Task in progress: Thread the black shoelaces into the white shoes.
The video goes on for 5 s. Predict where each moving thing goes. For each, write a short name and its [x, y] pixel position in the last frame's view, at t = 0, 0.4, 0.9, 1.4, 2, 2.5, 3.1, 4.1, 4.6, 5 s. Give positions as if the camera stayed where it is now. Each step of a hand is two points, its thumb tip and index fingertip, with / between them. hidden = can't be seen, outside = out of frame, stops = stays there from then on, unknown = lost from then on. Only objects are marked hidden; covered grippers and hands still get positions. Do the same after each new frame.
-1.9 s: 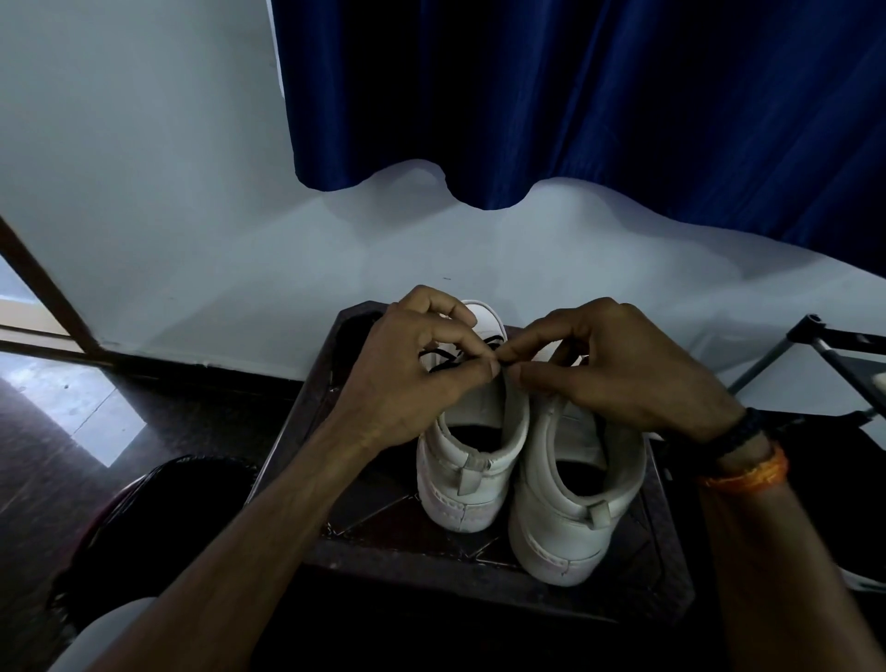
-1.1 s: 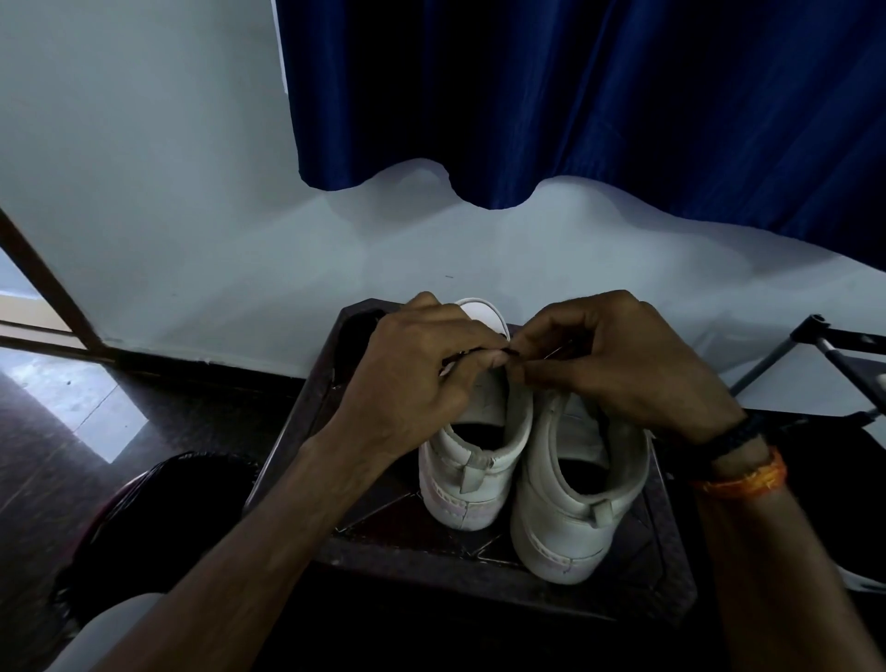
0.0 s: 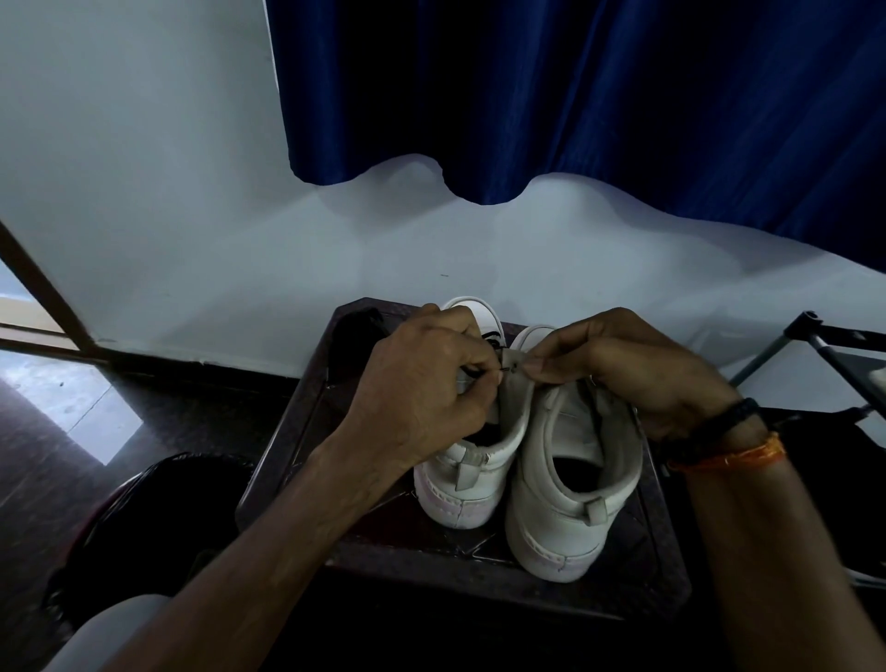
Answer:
black shoelace: [491, 349] [492, 350] [495, 350] [497, 351] [498, 351] [502, 358] [519, 356] [525, 360] [485, 348] [488, 347]
left hand: [498, 373]/[497, 378] [499, 374]/[499, 381] [496, 373]/[484, 380] [496, 367]/[492, 372] [499, 366]/[499, 364] [510, 380]/[505, 354] [475, 372]/[446, 351] [455, 370]/[444, 358] [455, 367]/[458, 341] [452, 365]/[452, 345]
right hand: [536, 380]/[527, 377] [529, 379]/[524, 374] [508, 360]/[506, 365] [518, 359]/[509, 360] [512, 354]/[507, 364] [541, 311]/[534, 329] [638, 291]/[614, 296] [556, 322]/[591, 345] [513, 375]/[516, 375] [529, 347]/[533, 357]

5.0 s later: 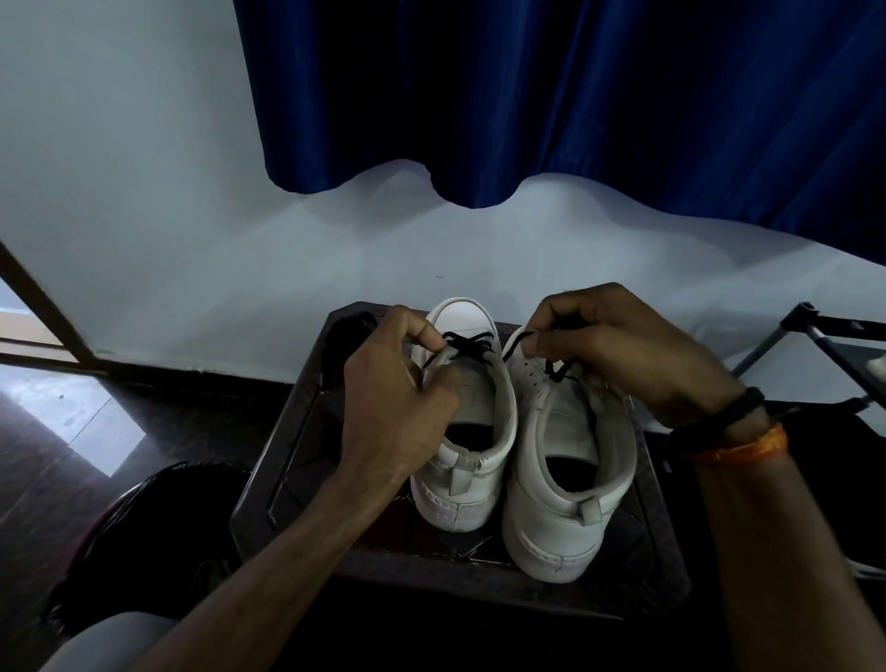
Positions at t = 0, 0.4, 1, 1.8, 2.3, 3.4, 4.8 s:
black shoelace: [478, 348] [476, 345] [513, 408] [507, 415] [467, 347] stops
left hand: [443, 367]/[442, 347] [445, 366]/[441, 349] [478, 421]/[479, 384] [459, 365]/[448, 359] [463, 354]/[453, 343] [473, 354]/[442, 348] [470, 354]/[448, 351]
right hand: [519, 347]/[523, 357] [538, 312]/[562, 343] [518, 264]/[517, 315] [460, 342]/[454, 356] [504, 438]/[500, 409] [483, 468]/[456, 424] [484, 360]/[491, 324]

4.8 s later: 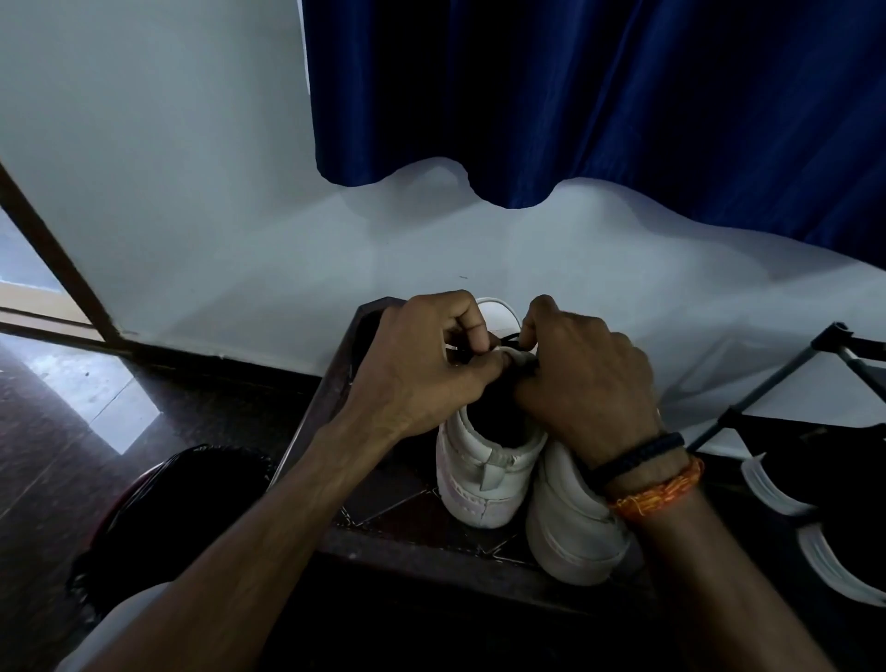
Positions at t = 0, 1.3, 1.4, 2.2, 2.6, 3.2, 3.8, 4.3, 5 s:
black shoelace: [504, 344] [482, 340] [481, 339] [472, 364] [481, 347] [484, 359] [502, 348] [489, 352] [493, 343]
left hand: [505, 354]/[484, 350] [470, 399]/[460, 354] [485, 390]/[463, 346] [460, 372]/[492, 366] [491, 396]/[494, 392] [481, 396]/[506, 403] [474, 457]/[424, 446] [464, 365]/[478, 340] [474, 387]/[472, 322]
right hand: [517, 361]/[526, 325] [513, 359]/[526, 346] [517, 354]/[527, 343] [497, 351]/[502, 337] [499, 353]/[501, 344] [488, 405]/[484, 392] [568, 334]/[541, 326] [500, 416]/[459, 401] [504, 436]/[503, 397]

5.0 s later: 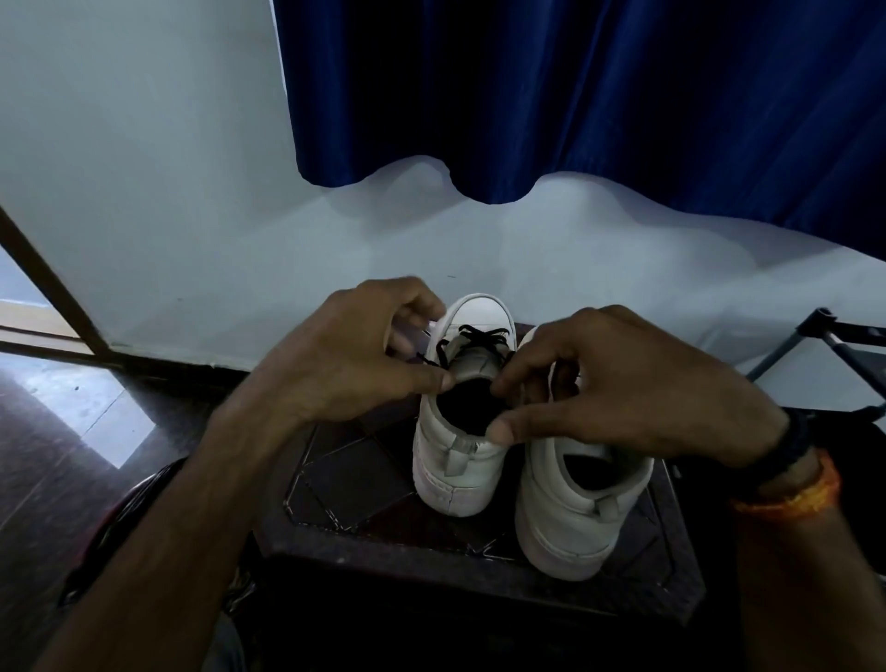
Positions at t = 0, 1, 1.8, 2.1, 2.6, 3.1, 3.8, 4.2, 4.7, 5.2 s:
black shoelace: [475, 341] [481, 341] [461, 343] [458, 341] [453, 343] [453, 342] [449, 348] [479, 344] stops
left hand: [456, 385]/[453, 320] [463, 400]/[461, 359] [454, 386]/[473, 335] [455, 376]/[467, 346] [456, 370]/[456, 349] [443, 362]/[457, 337] [475, 363]/[468, 354] [471, 370]/[453, 355] [483, 371]/[467, 332] [349, 346]/[366, 322]
right hand: [485, 433]/[485, 394] [493, 400]/[469, 384] [487, 351]/[491, 345] [480, 347]/[495, 341] [481, 340]/[494, 335] [476, 341]/[494, 334] [473, 346]/[486, 323] [475, 368]/[489, 316] [570, 354]/[552, 339] [530, 343]/[521, 347]

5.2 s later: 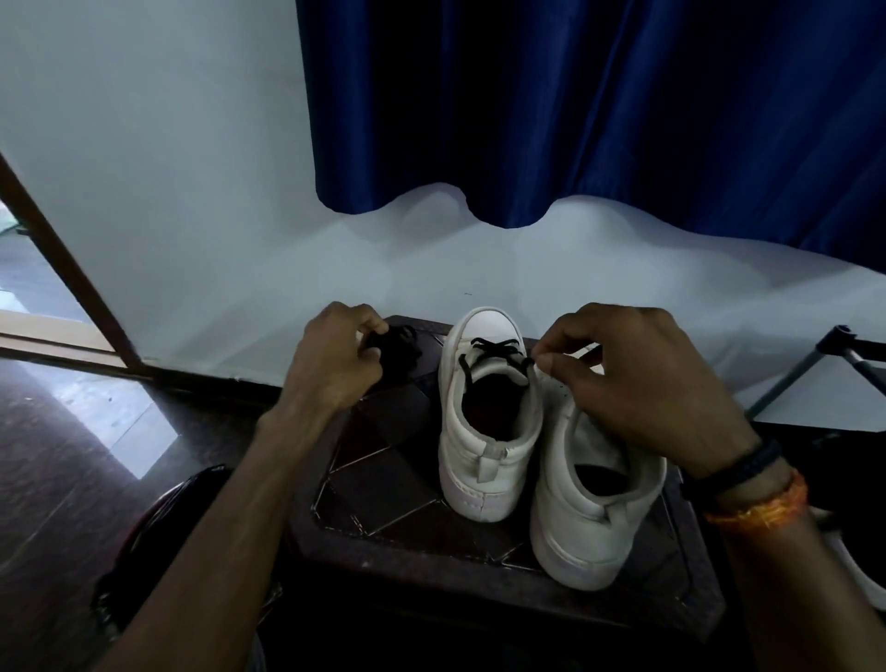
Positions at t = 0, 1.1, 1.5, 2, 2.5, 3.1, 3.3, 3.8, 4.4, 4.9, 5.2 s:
black shoelace: [392, 349] [446, 301] [503, 310] [574, 277] [567, 293] [590, 291] [613, 295] [621, 309] [706, 259] [643, 319] [631, 322]
left hand: [371, 359]/[387, 337] [435, 311]/[440, 284] [469, 274]/[461, 283] [515, 341]/[521, 352] [522, 304]/[540, 296] [531, 316]/[559, 314] [529, 329]/[544, 306] [538, 266]/[546, 244] [769, 132]/[789, 107] [710, 205]/[698, 222] [712, 206]/[666, 230]
right hand: [545, 357]/[537, 361] [519, 314]/[524, 266] [511, 315]/[504, 289] [585, 291]/[573, 281] [593, 302]/[569, 289] [593, 322]/[569, 265] [620, 332]/[576, 276] [627, 312]/[631, 293] [684, 225]/[704, 177] [669, 250]/[684, 205] [670, 247]/[661, 243]

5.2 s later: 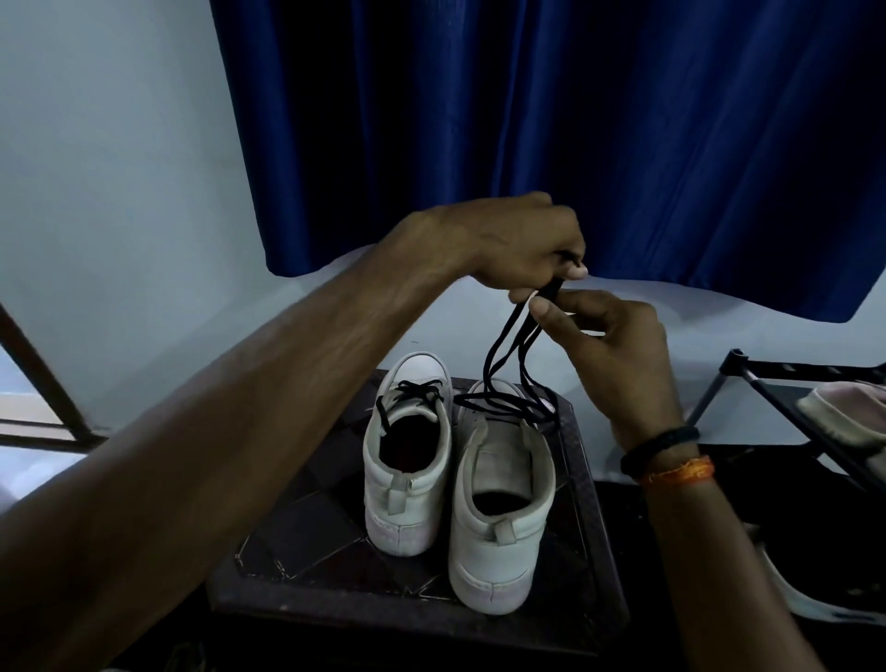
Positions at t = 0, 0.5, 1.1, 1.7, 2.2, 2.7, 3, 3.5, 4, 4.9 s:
black shoelace: [521, 360] [555, 386] [564, 399] [566, 403] [565, 407] [571, 427] [576, 427] [576, 435] [584, 443] [573, 445]
left hand: [571, 259]/[540, 280] [611, 260]/[587, 271] [508, 380]/[513, 376] [513, 366]/[544, 337] [538, 351]/[536, 350] [538, 377]/[537, 378] [535, 379]/[535, 376] [521, 376]/[531, 376] [508, 428]/[512, 418] [510, 425]/[513, 417]
right hand: [536, 295]/[538, 291] [611, 269]/[594, 278] [613, 285]/[592, 286] [564, 346]/[552, 344] [561, 362]/[551, 358] [554, 389]/[542, 388] [582, 381]/[554, 367] [537, 386]/[534, 390] [541, 420]/[537, 420] [535, 421]/[526, 415]

